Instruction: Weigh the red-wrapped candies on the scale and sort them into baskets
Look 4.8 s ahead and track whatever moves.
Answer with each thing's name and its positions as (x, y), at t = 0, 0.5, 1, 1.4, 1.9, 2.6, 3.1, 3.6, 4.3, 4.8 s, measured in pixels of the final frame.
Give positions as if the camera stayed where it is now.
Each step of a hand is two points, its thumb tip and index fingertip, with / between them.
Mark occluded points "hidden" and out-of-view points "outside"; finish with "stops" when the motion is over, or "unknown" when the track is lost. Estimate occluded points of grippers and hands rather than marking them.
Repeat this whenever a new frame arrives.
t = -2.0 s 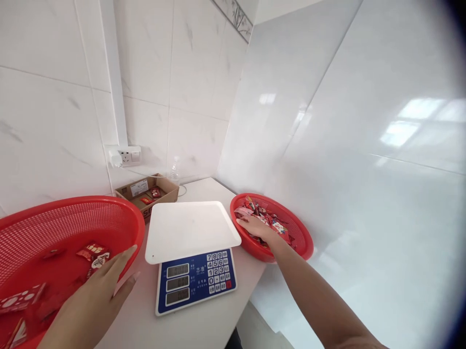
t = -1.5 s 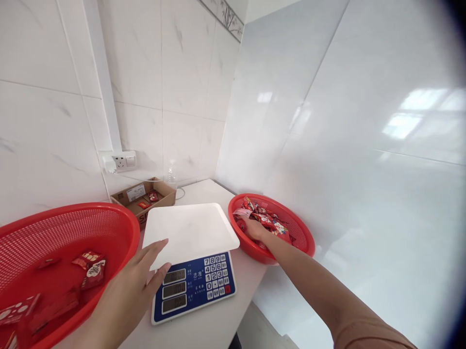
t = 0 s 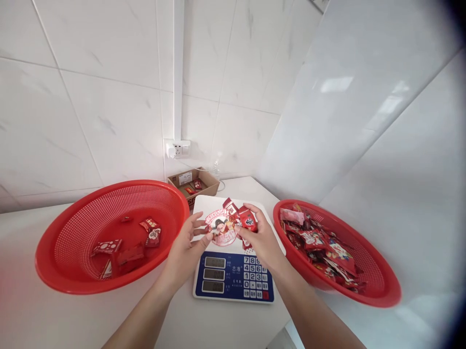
round pink cartoon candy packet: (221, 228) (224, 219) (226, 211) stops
long red candy bar with striped end: (234, 215) (234, 238) (203, 249) (218, 266) (193, 247) (198, 247) (202, 249) (211, 247) (231, 231) (228, 231)
red candy packet with dark logo: (248, 222) (249, 251) (241, 243) (238, 241) (249, 224) (248, 212) stops
dark red candy with checkered ends: hidden hidden hidden hidden (212, 232) (216, 236) (246, 225) (251, 222) stops
left hand: (212, 232)/(204, 215) (219, 235)/(220, 221) (192, 220)/(199, 222) (235, 253)/(221, 227) (203, 224)/(190, 211) (210, 227)/(195, 211) (209, 232)/(195, 214) (210, 227)/(199, 222) (184, 216)/(180, 206) (177, 214)/(175, 204)
right hand: (234, 225)/(241, 205) (236, 243)/(231, 222) (230, 246)/(233, 224) (229, 242)/(233, 221) (245, 227)/(248, 211) (226, 228)/(219, 217) (243, 235)/(241, 218) (217, 273)/(214, 245) (238, 239)/(234, 224) (237, 237)/(230, 227)

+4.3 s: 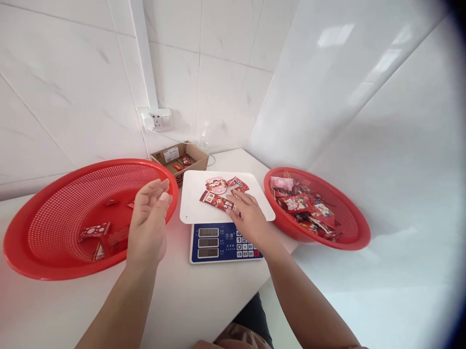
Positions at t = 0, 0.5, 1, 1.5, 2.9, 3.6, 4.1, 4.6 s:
long red candy bar with striped end: (221, 203) (217, 202) (220, 199) (220, 199) (214, 211) (218, 211) (208, 204) (200, 210)
left hand: (166, 192)/(161, 182) (155, 190)/(153, 180) (165, 194)/(168, 188) (177, 196)/(175, 191) (203, 208)/(198, 213) (216, 223)/(210, 229) (218, 217)/(218, 206) (214, 213)/(217, 215)
right hand: (229, 210)/(224, 196) (228, 207)/(221, 199) (300, 208)/(296, 208) (293, 210)/(291, 211) (229, 209)/(223, 194) (220, 207)/(219, 214) (213, 219)/(207, 206) (211, 227)/(202, 211)

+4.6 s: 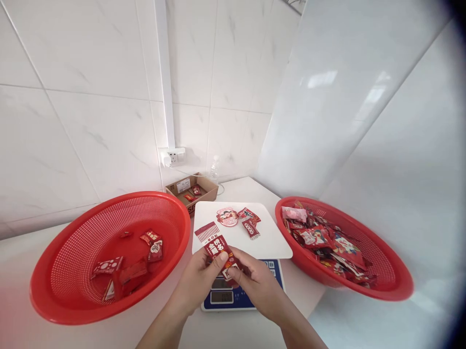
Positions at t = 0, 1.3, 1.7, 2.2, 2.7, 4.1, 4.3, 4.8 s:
long red candy bar with striped end: (217, 249) (218, 255) (231, 233) (226, 240) stops
small red candy with white label: hidden hidden hidden hidden hidden hidden (288, 211) (226, 222)
left hand: (229, 251)/(231, 253) (210, 240)/(205, 234) (205, 235)/(200, 225) (207, 236)/(202, 228) (207, 236)/(204, 228) (207, 237)/(203, 227) (207, 237)/(204, 228) (203, 236)/(201, 228)
right hand: (227, 267)/(217, 248) (237, 255)/(234, 252) (244, 236)/(240, 228) (233, 246)/(227, 243) (260, 237)/(248, 232) unknown

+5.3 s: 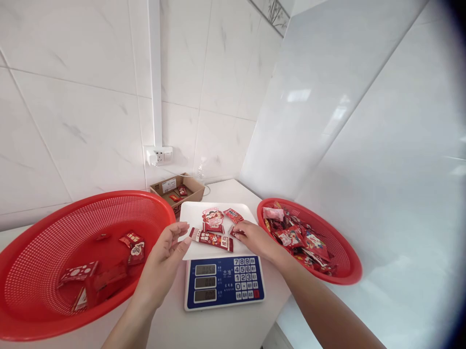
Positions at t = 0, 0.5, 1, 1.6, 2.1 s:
small red candy with white label: (213, 228) (211, 227) (225, 229) stops
right hand: (237, 234)/(231, 234) (217, 235)/(209, 229) (235, 221)/(230, 213) (242, 233)/(236, 222) (274, 260)/(269, 260)

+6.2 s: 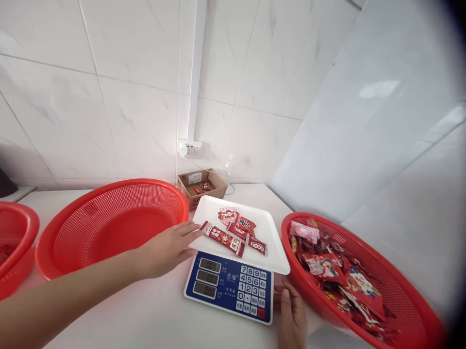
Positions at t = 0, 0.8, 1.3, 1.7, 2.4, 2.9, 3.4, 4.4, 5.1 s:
round pink cartoon candy packet: (229, 216) (229, 216) (229, 216) (229, 216) (229, 216) (229, 216) (229, 216) hidden (160, 228)
long red candy bar with striped end: (224, 238) (184, 214) (137, 254) stops
red candy packet with dark logo: (246, 225) (246, 225) (246, 225) (246, 225) (246, 225) (246, 225) (237, 217) (102, 230) (102, 230)
dark red candy with checkered ends: (256, 245) (256, 245) (256, 245) (261, 247) (115, 245) stops
small red candy with white label: (237, 232) (237, 232) (237, 232) (237, 232) (236, 228) (237, 232) (146, 229) stops
left hand: (195, 250)/(204, 233) (163, 219)/(178, 212) (197, 300)/(207, 288) (197, 289)/(208, 283) (205, 283)/(219, 278) (199, 272)/(215, 265) (195, 269)/(210, 256) (191, 273)/(206, 255) (192, 272)/(205, 255)
right hand: (285, 287)/(281, 283) (287, 288)/(281, 283) (269, 258)/(268, 250) (263, 251)/(258, 242) (234, 230)/(233, 222) (238, 239)/(235, 234) (228, 217)/(230, 204) unknown

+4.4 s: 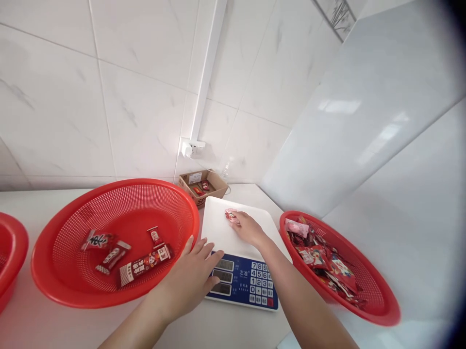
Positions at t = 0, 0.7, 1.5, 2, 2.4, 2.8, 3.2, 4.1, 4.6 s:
shiny red candy packet: hidden hidden hidden hidden (345, 268) (349, 263) (282, 250) (247, 239) (239, 253)
red candy packet with white panel: hidden hidden hidden hidden hidden hidden (254, 241) (218, 246) (218, 259)
left hand: (214, 274)/(225, 255) (214, 273)/(223, 255) (210, 271)/(218, 255) (204, 263)/(211, 247) (206, 263)/(213, 246) (209, 260)/(215, 242) (230, 249)/(225, 232) (221, 239)/(220, 234) (224, 246)/(231, 248)

